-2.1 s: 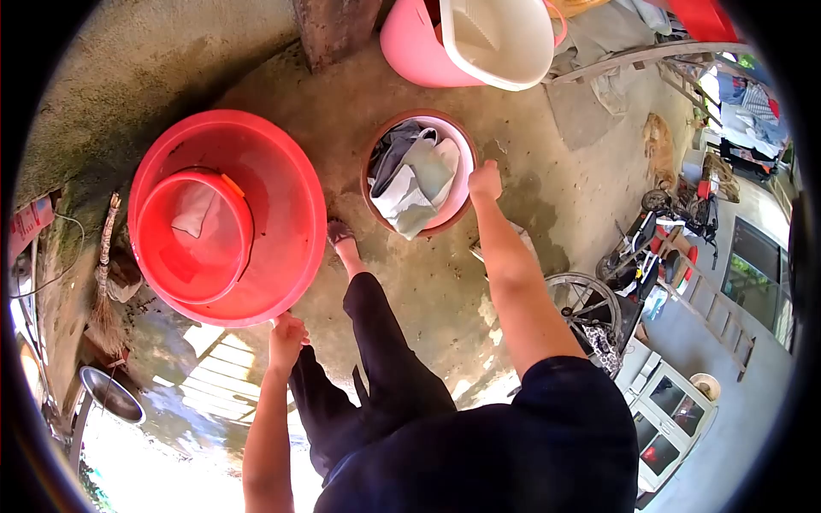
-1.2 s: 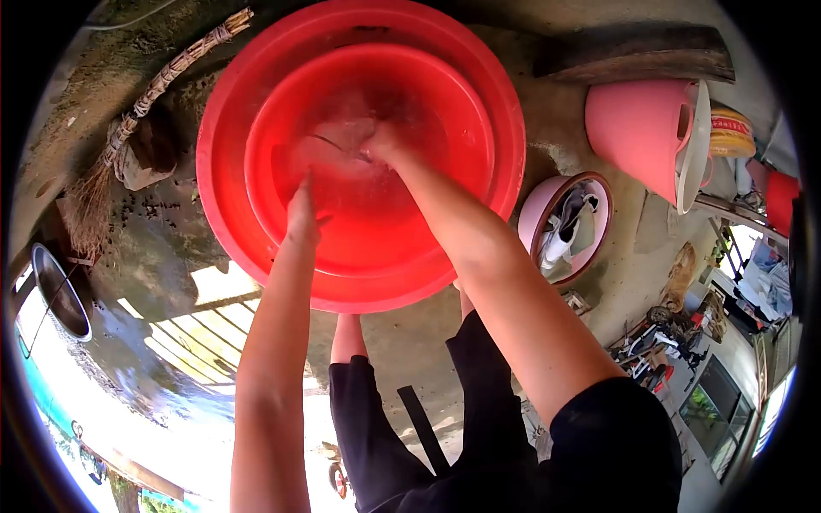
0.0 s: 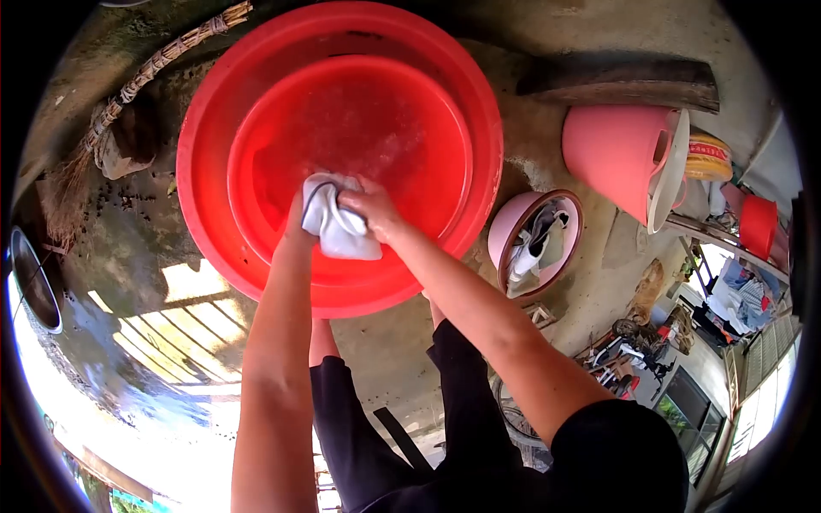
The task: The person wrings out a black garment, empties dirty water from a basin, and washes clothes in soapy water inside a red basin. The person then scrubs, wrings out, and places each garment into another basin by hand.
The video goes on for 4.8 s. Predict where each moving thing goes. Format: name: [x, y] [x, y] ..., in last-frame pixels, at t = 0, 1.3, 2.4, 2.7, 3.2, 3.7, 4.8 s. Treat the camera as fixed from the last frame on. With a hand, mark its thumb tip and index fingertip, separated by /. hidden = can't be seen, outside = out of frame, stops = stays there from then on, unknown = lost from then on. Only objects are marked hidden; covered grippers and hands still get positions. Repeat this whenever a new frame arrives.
white cloth with grey and navy leaf print: [341, 215] [339, 163] [353, 376] [348, 180] [357, 188] [417, 399] outside
left hand: [313, 176]/[334, 178] [350, 182]/[339, 157] [430, 409]/[429, 368] [323, 202]/[323, 193] [337, 218]/[321, 222] [566, 467]/[584, 476] [401, 454]/[301, 425]
right hand: [333, 194]/[333, 184] [377, 155]/[384, 147] [469, 379]/[455, 347] [405, 217]/[393, 183] [401, 215]/[401, 200] [601, 477]/[634, 342] [675, 456]/[697, 430]

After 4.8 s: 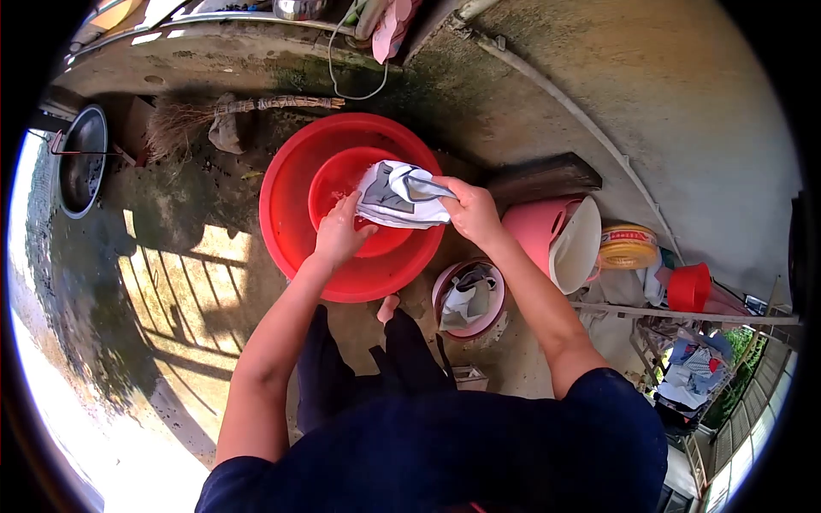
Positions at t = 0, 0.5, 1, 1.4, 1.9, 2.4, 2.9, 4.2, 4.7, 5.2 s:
white cloth with grey and navy leaf print: [402, 195] [476, 249] [476, 279] [530, 290] [493, 285] [466, 329] [471, 295] [431, 268] [385, 219] [355, 291]
left hand: [371, 230]/[358, 192] [485, 192]/[485, 172] [516, 234]/[498, 193] [577, 244]/[586, 200] [519, 264]/[505, 151] [531, 237]/[532, 204] [531, 225]/[555, 196] [428, 322]/[443, 316] [393, 242]/[394, 227] [385, 230]/[403, 206]
right hand: [441, 199]/[434, 181] [541, 223]/[549, 210] [539, 193]/[534, 206] [601, 255]/[619, 206] [559, 219]/[584, 133] [586, 310]/[586, 308] [538, 283]/[548, 279] [425, 236]/[427, 226] [423, 210]/[431, 199] [473, 259]/[446, 274]

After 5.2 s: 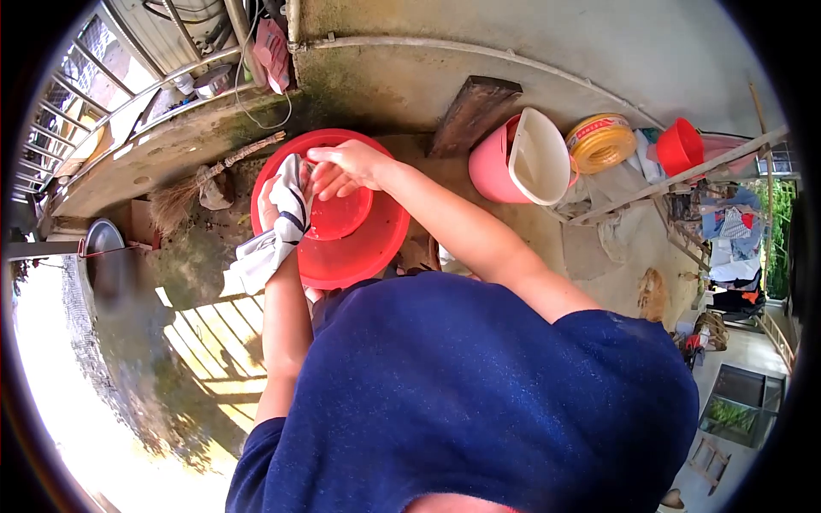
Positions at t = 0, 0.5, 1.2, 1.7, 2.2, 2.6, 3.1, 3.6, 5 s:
white cloth with grey and navy leaf print: [280, 224] [315, 213] [319, 221] [347, 227] [320, 239] [305, 243] [244, 131] [330, 91] [356, 105]
left hand: [277, 178]/[289, 164] [317, 194]/[337, 189] [315, 181]/[310, 166] [348, 199]/[359, 193] [271, 146]/[292, 139] [265, 179]/[281, 165] [259, 142]/[264, 134] [386, 163]/[370, 159] [283, 102]/[267, 68]
right hand: [312, 163]/[319, 185] [323, 153]/[310, 161] [314, 162]/[321, 149] [353, 112]/[334, 114] [295, 143]/[297, 136] [249, 174]/[270, 136] [294, 138]/[292, 124] [314, 82]/[321, 88] [352, 67]/[349, 73]

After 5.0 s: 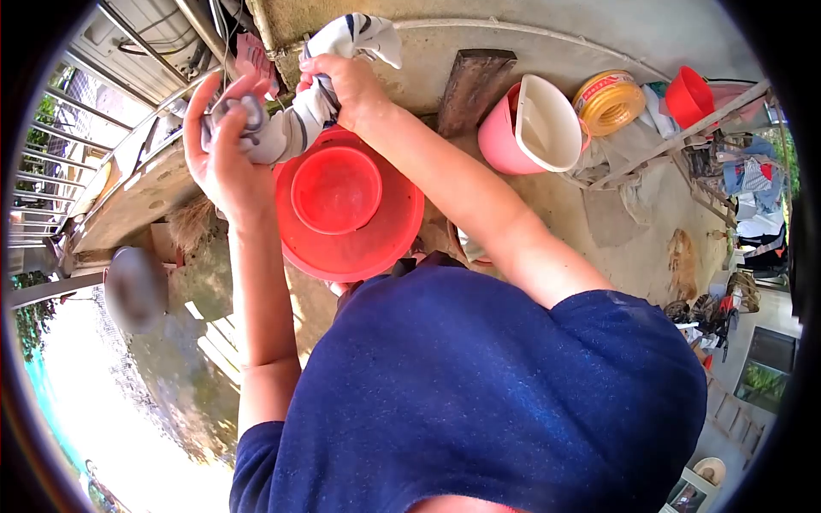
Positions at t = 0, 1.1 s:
white cloth with grey and navy leaf print: [312, 100] [326, 89]
left hand: [235, 115]/[218, 88] [383, 150]/[391, 133]
right hand: [306, 65]/[305, 71] [303, 81]/[310, 84]

